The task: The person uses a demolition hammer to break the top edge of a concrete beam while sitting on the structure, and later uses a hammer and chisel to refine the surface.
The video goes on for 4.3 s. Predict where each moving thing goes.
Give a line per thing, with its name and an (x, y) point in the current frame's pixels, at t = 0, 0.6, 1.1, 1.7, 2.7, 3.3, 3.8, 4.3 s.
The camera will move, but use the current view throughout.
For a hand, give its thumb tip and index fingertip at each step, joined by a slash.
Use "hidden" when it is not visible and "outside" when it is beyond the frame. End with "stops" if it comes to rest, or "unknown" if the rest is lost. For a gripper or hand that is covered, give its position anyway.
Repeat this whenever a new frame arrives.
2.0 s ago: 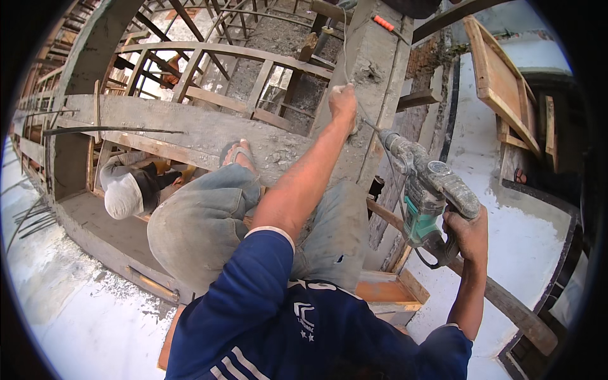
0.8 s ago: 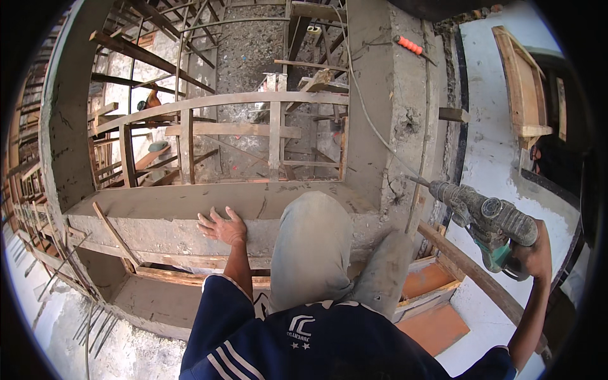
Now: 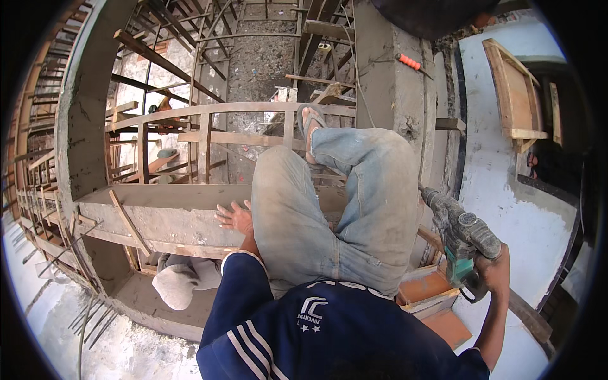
grey and green demolition hammer: (460, 236) (459, 216) (463, 192) (462, 187) (398, 216) (376, 199) (330, 179) (292, 159)
left hand: (244, 202)/(233, 202) (247, 207)/(230, 201) (227, 156)/(222, 161) (289, 38)/(282, 43) (324, 96)/(329, 95) (329, 96)/(331, 93) (331, 96)/(338, 93) (328, 129)/(334, 127)
right hand: (479, 259)/(475, 249) (475, 247)/(472, 231) (472, 216)/(475, 203) (462, 207)/(465, 208) (403, 239)/(400, 250) (360, 196)/(354, 215) (287, 168)/(295, 189) (240, 152)/(250, 160)

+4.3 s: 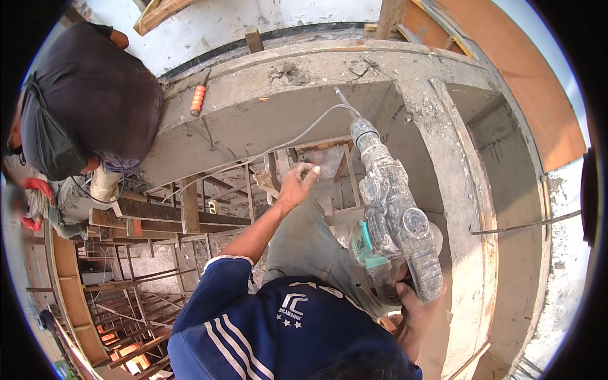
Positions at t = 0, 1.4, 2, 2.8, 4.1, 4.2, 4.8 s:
grey and green demolition hammer: (391, 209) (342, 214) (342, 206) (346, 199) (364, 127) (367, 127) (369, 139)
left hand: (318, 174)/(312, 168) (327, 231)/(341, 215) (328, 226)/(341, 208) (332, 219)/(347, 204) (336, 122)/(381, 110) (338, 119)/(382, 108) (342, 136)/(380, 126)
right hand: (398, 286)/(405, 268) (349, 280)/(355, 269) (350, 272)/(352, 261) (356, 267)/(363, 252) (406, 151)/(406, 131) (408, 143)/(407, 125) (404, 162)/(402, 144)

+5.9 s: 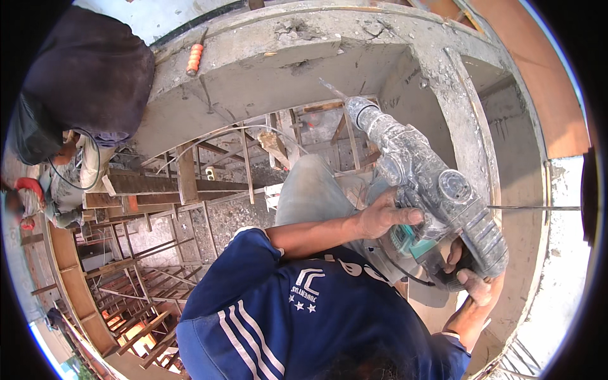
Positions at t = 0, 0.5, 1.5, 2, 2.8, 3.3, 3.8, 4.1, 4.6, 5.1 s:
grey and green demolition hammer: (427, 185) (379, 177) (358, 154) (372, 140) (389, 155) (364, 143) (364, 134) (362, 134) (353, 129) (347, 123)
left hand: (419, 210)/(434, 190) (369, 205)/(379, 178) (346, 182)/(367, 133) (362, 162)/(371, 145) (386, 193)/(393, 149) (355, 169)/(364, 147) (348, 172)/(377, 130) (351, 163)/(380, 137) (347, 165)/(374, 126) (340, 150)/(363, 124)
right hand: (460, 275)/(464, 229) (392, 261)/(394, 248) (369, 241)/(374, 224) (391, 206)/(398, 195) (405, 251)/(410, 232) (382, 224)/(386, 211) (380, 223)/(385, 205) (378, 226)/(383, 206) (376, 222)/(380, 202) (361, 209)/(366, 192)

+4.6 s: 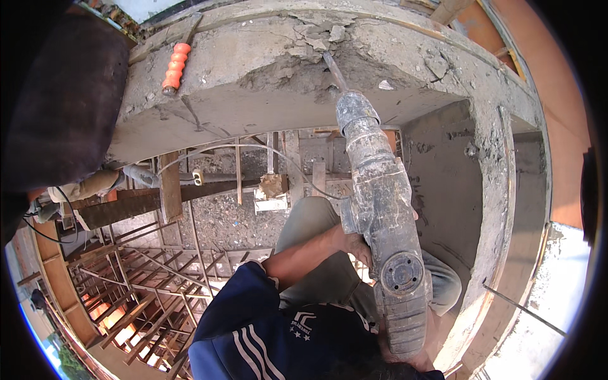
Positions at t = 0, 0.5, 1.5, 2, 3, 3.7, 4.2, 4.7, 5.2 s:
grey and green demolition hammer: (383, 214) (376, 199) (373, 249) (374, 241) (389, 227) (393, 244) (388, 249) (377, 234) (352, 218)
left hand: (369, 270)/(409, 217) (365, 250)/(395, 203) (363, 309)/(400, 241) (358, 308)/(406, 235) (376, 274)/(394, 214) (373, 282)/(401, 235) (371, 302)/(417, 241) (360, 283)/(406, 229) (344, 255)/(366, 216)
right hand: (384, 325)/(394, 308) (371, 301)/(380, 288) (389, 347)/(399, 332) (399, 344)/(410, 326) (408, 325)/(413, 312) (397, 341)/(408, 318) (385, 353)/(400, 329) (379, 328)/(392, 307) (353, 292)/(360, 280)

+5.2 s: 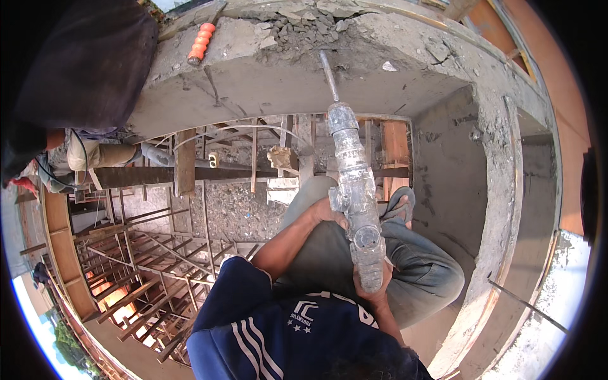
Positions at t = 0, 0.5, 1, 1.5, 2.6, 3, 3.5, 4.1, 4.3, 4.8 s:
grey and green demolition hammer: (356, 195) (354, 191) (344, 196) (368, 199) (352, 186) (352, 184) (353, 189) (357, 193) (355, 191) (349, 189)
left hand: (346, 230)/(371, 194) (340, 225)/(372, 193) (334, 229)/(367, 193) (362, 228)/(383, 195) (342, 214)/(363, 181) (341, 212)/(359, 182) (342, 216)/(358, 189) (338, 212)/(347, 186) (330, 97)/(324, 95) (293, 43)/(290, 29)
right hand: (353, 271)/(361, 259) (349, 264)/(355, 247) (339, 272)/(347, 255) (370, 269)/(374, 254) (349, 256)/(361, 239) (350, 251)/(360, 236) (351, 259)/(360, 247) (353, 261)/(363, 245) (356, 257)/(368, 244) (351, 257)/(359, 244)

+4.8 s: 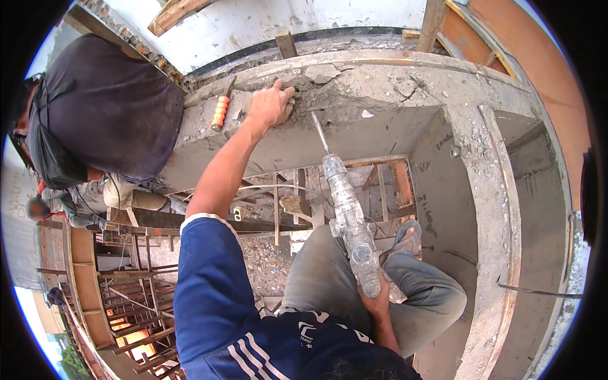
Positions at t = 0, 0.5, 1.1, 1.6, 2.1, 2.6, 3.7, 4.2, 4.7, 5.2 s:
broken concrete pieces: (299, 92) (299, 85) (299, 87) (305, 86) (267, 95) stops
left hand: (291, 107)/(288, 96) (317, 88)/(309, 69) (290, 94)/(290, 74) (334, 86)/(319, 69) (297, 143)/(292, 128) (322, 149)/(320, 137) (325, 208)/(348, 203) (334, 213)/(350, 208) (335, 202)/(348, 196) (280, 160)/(280, 161)
right hand: (359, 286)/(366, 273) (361, 285)/(367, 273) (359, 284)/(364, 271) (357, 283)/(364, 269) (359, 283)/(365, 270) (355, 287)/(361, 273) (354, 278)/(364, 264) (358, 287)/(367, 271) (352, 278)/(364, 261) (349, 285)/(363, 259)

